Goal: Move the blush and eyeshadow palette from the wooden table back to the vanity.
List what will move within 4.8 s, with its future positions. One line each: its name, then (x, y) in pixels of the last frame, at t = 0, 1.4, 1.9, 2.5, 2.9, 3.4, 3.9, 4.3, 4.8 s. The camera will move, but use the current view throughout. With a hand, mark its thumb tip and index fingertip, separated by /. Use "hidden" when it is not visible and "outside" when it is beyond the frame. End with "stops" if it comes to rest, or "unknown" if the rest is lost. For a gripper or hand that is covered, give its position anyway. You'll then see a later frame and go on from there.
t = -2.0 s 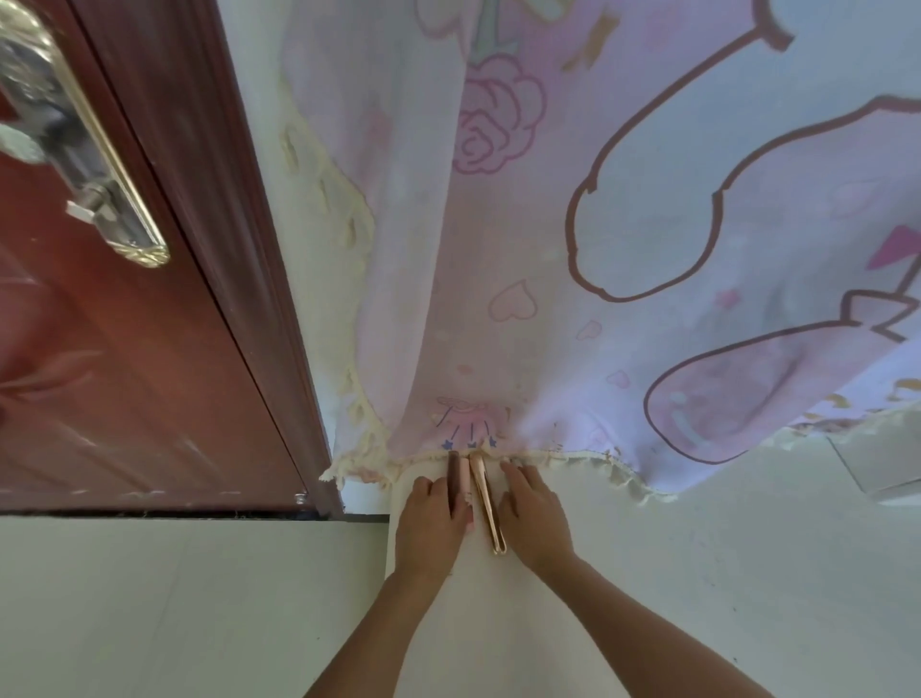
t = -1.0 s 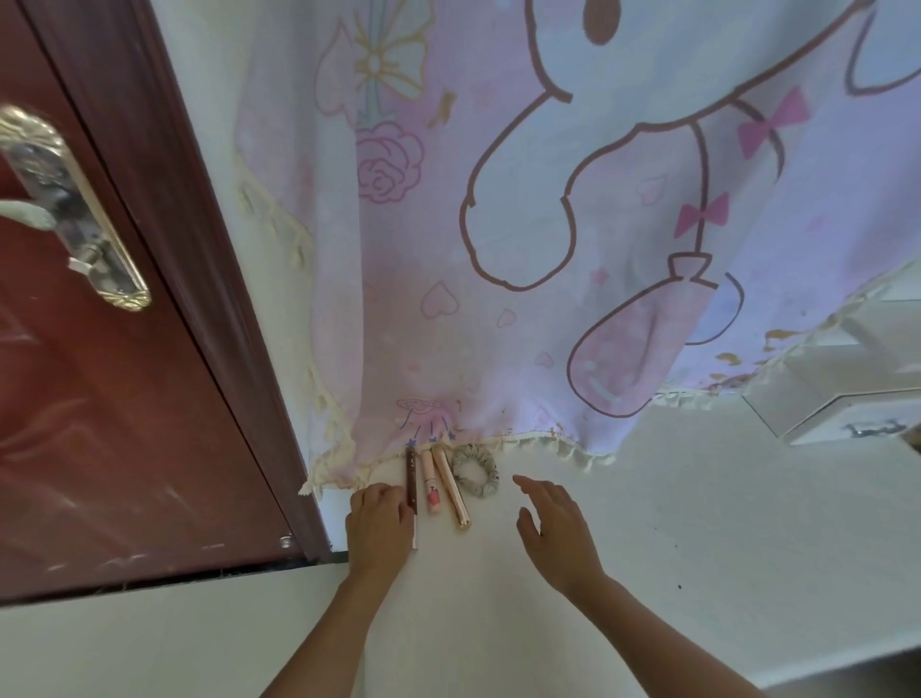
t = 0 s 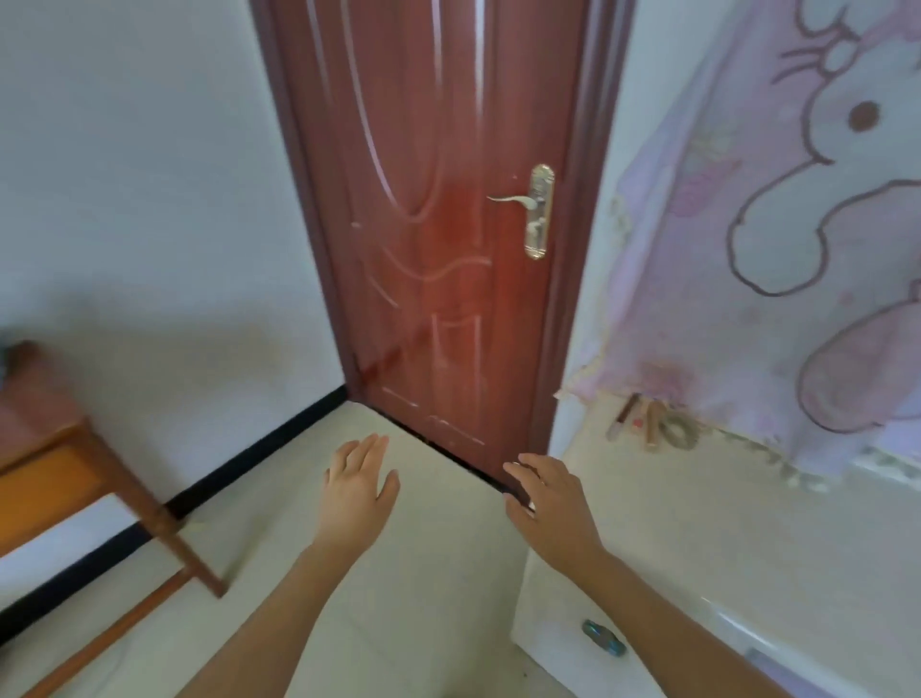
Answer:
left hand: (396, 466)/(380, 439) outside outside outside outside outside outside outside outside
right hand: (509, 492)/(505, 471) outside outside outside outside outside outside outside outside

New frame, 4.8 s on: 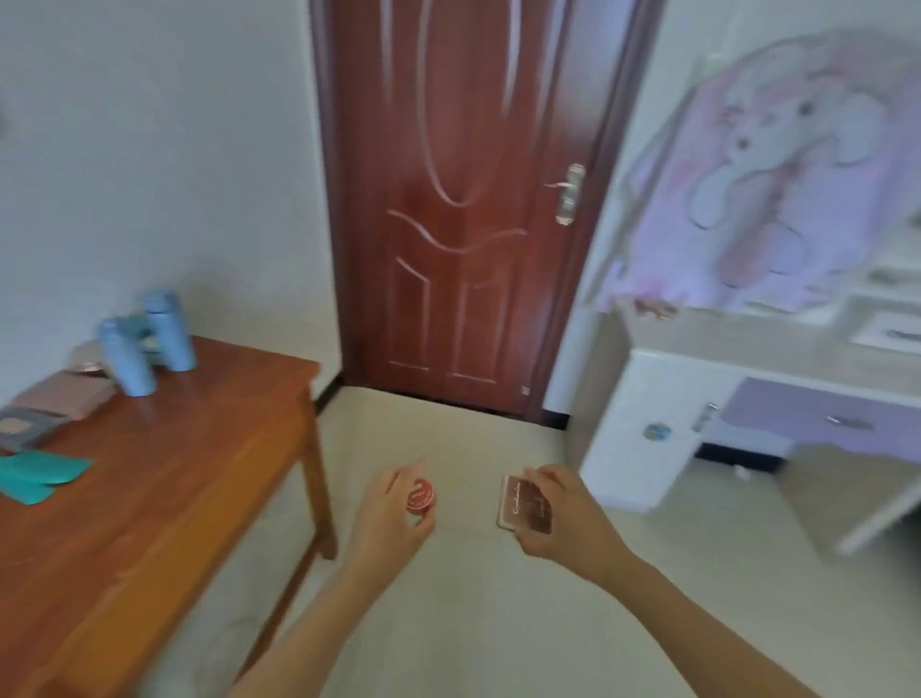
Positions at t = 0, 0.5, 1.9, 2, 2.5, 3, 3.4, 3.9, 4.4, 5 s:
small round red blush pot: (420, 496) (709, 516) (731, 344) (720, 340) (695, 315) (687, 311) (682, 309) (682, 309) (682, 309) hidden
small square clear eyeshadow case: (524, 505) (880, 586) (805, 347) (793, 342) (741, 312) (716, 308) (699, 303) (720, 299) (744, 293) hidden
left hand: (428, 512)/(421, 464) (719, 532)/(719, 481) (737, 348)/(729, 337) (726, 343)/(717, 332) (696, 316)/(691, 311) (684, 325)/(683, 316) (676, 311)/(669, 310) (676, 300)/(665, 302) (690, 338)/(665, 346) (867, 449)/(850, 458)
right hand: (509, 528)/(518, 462) (860, 608)/(878, 550) (796, 362)/(790, 344) (782, 355)/(778, 340) (733, 325)/(733, 314) (711, 323)/(706, 311) (696, 320)/(690, 310) (699, 306)/(690, 293) (689, 350)/(675, 334) (730, 377)/(730, 358)

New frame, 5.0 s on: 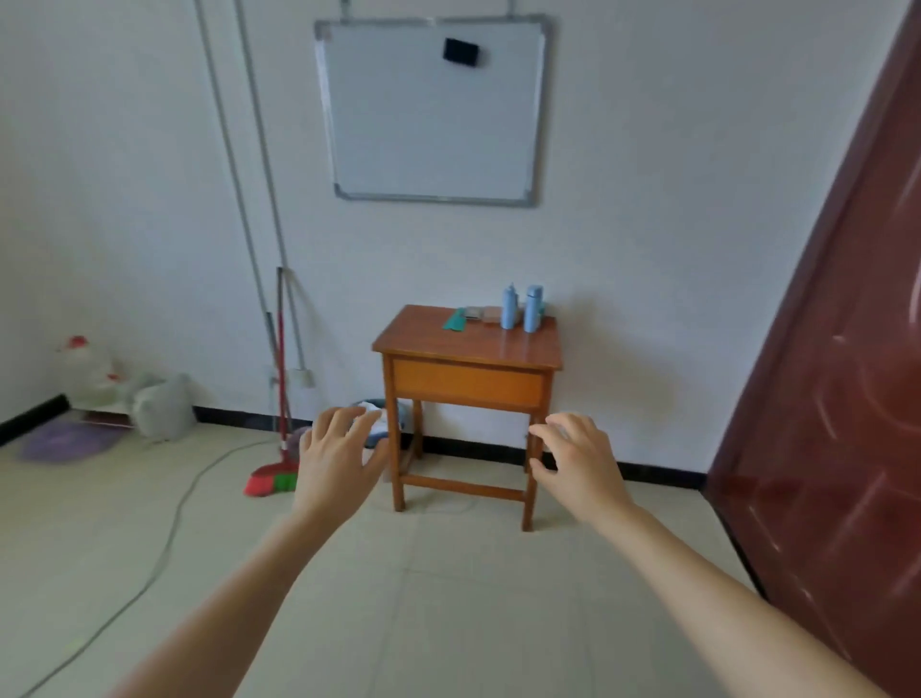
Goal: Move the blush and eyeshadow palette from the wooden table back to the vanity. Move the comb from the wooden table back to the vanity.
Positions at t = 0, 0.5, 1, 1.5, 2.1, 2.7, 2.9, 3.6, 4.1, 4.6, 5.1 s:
teal wide-tooth comb: (458, 319) (458, 319) (458, 319) (458, 319) (458, 319) (458, 319) (456, 317) (474, 309) (464, 307) (454, 309) (457, 338)
teal fine-tooth tail comb: (450, 322) (450, 322) (450, 322) (450, 322) (450, 322) (450, 322) (450, 322) (453, 316) (441, 311) (439, 302) (451, 317)
left hand: (385, 436)/(374, 414) (244, 344)/(239, 322) (306, 266)/(302, 253) (331, 292)/(328, 283) (405, 303)/(409, 300) (421, 324)/(421, 320) (422, 324)/(421, 320) (452, 325)/(446, 317) (440, 319)/(436, 321) (431, 308)/(436, 306) (438, 324)/(440, 325)
right hand: (537, 474)/(535, 442) (395, 368)/(391, 337) (409, 274)/(411, 257) (404, 303)/(407, 291) (449, 308)/(459, 304) (448, 320)/(460, 314) (449, 322)/(460, 314) (469, 316)/(479, 304) (459, 315)/(470, 302) (441, 316)/(456, 306) (432, 347)/(450, 338)

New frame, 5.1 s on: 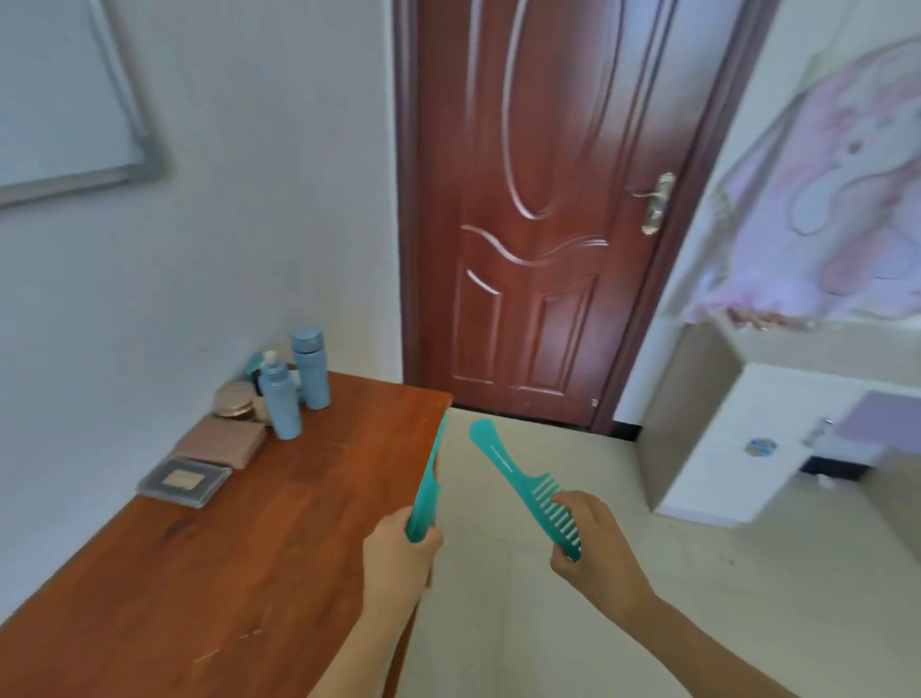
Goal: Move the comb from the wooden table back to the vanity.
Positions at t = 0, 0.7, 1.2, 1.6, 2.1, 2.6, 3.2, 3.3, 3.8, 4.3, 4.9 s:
teal wide-tooth comb: (525, 486) outside outside outside outside (911, 349) (894, 333) (885, 331) (848, 328) (847, 324) hidden
teal fine-tooth tail comb: (427, 486) outside outside outside (867, 359) (862, 337) (832, 322) (831, 320) (843, 318) (843, 318) hidden
left hand: (430, 526)/(427, 525) outside outside (899, 432)/(897, 437) (849, 389)/(850, 394) (842, 365)/(848, 366) (827, 341)/(811, 343) (825, 339)/(807, 339) (831, 355)/(816, 357) (821, 370)/(799, 360) (858, 424)/(838, 424)
right hand: (555, 546)/(547, 496) outside outside outside outside (920, 380)/outside (898, 356)/(902, 342) (891, 356)/(892, 341) (849, 347)/(844, 338) (836, 339)/(827, 330) (809, 378)/(784, 364)

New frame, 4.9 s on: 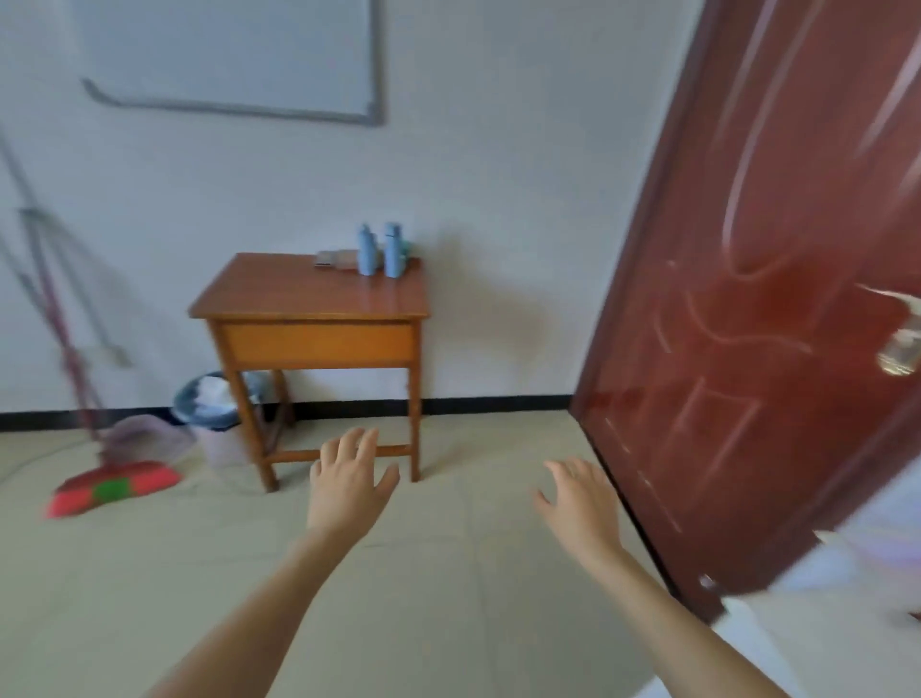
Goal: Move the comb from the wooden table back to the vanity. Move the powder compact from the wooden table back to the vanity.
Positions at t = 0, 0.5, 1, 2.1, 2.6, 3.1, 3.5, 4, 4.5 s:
left hand: (395, 455)/(374, 419) (180, 384)/(145, 349) (247, 247)/(218, 224) (244, 248)/(235, 238) (270, 257)/(263, 250) (294, 266)/(288, 262) (297, 260)/(294, 256) (290, 257)/(284, 254) (318, 260)/(296, 250)
right hand: (535, 490)/(548, 463) (322, 361)/(327, 331) (333, 250)/(335, 228) (300, 259)/(305, 250) (316, 257)/(322, 252) (331, 253)/(336, 250) (333, 257)/(345, 252) (315, 260)/(325, 255) (321, 270)/(340, 259)

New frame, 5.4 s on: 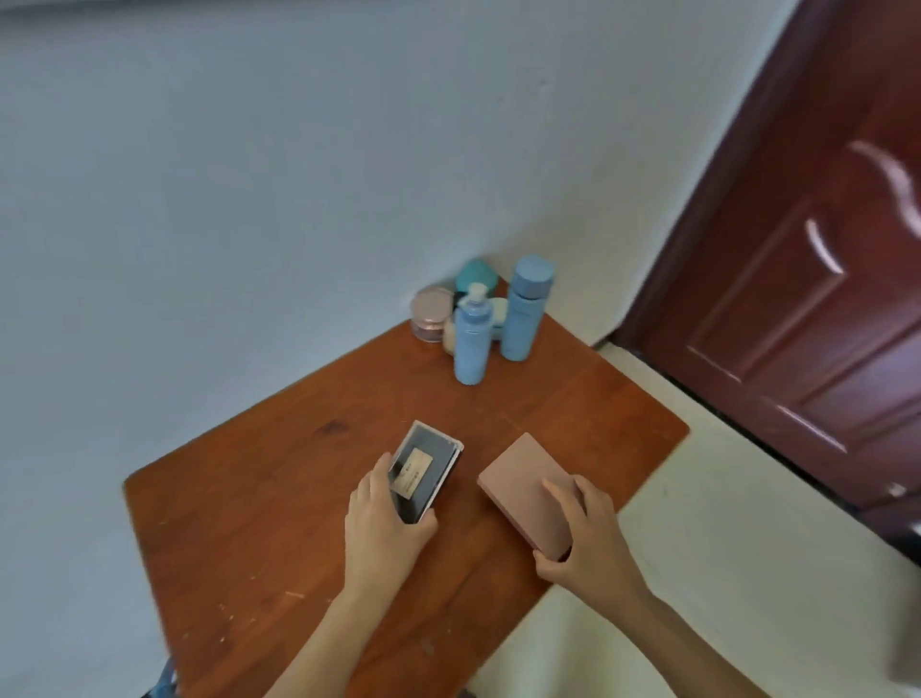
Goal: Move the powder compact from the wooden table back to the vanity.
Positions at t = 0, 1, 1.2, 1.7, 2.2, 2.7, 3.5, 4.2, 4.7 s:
dark rectangular clear-lidded case with label: (419, 471) outside outside outside outside outside outside outside outside
pinkish-brown rectangular makeup case: (532, 494) hidden hidden hidden hidden hidden outside outside outside
left hand: (432, 510)/(385, 450) outside outside outside outside outside outside outside outside

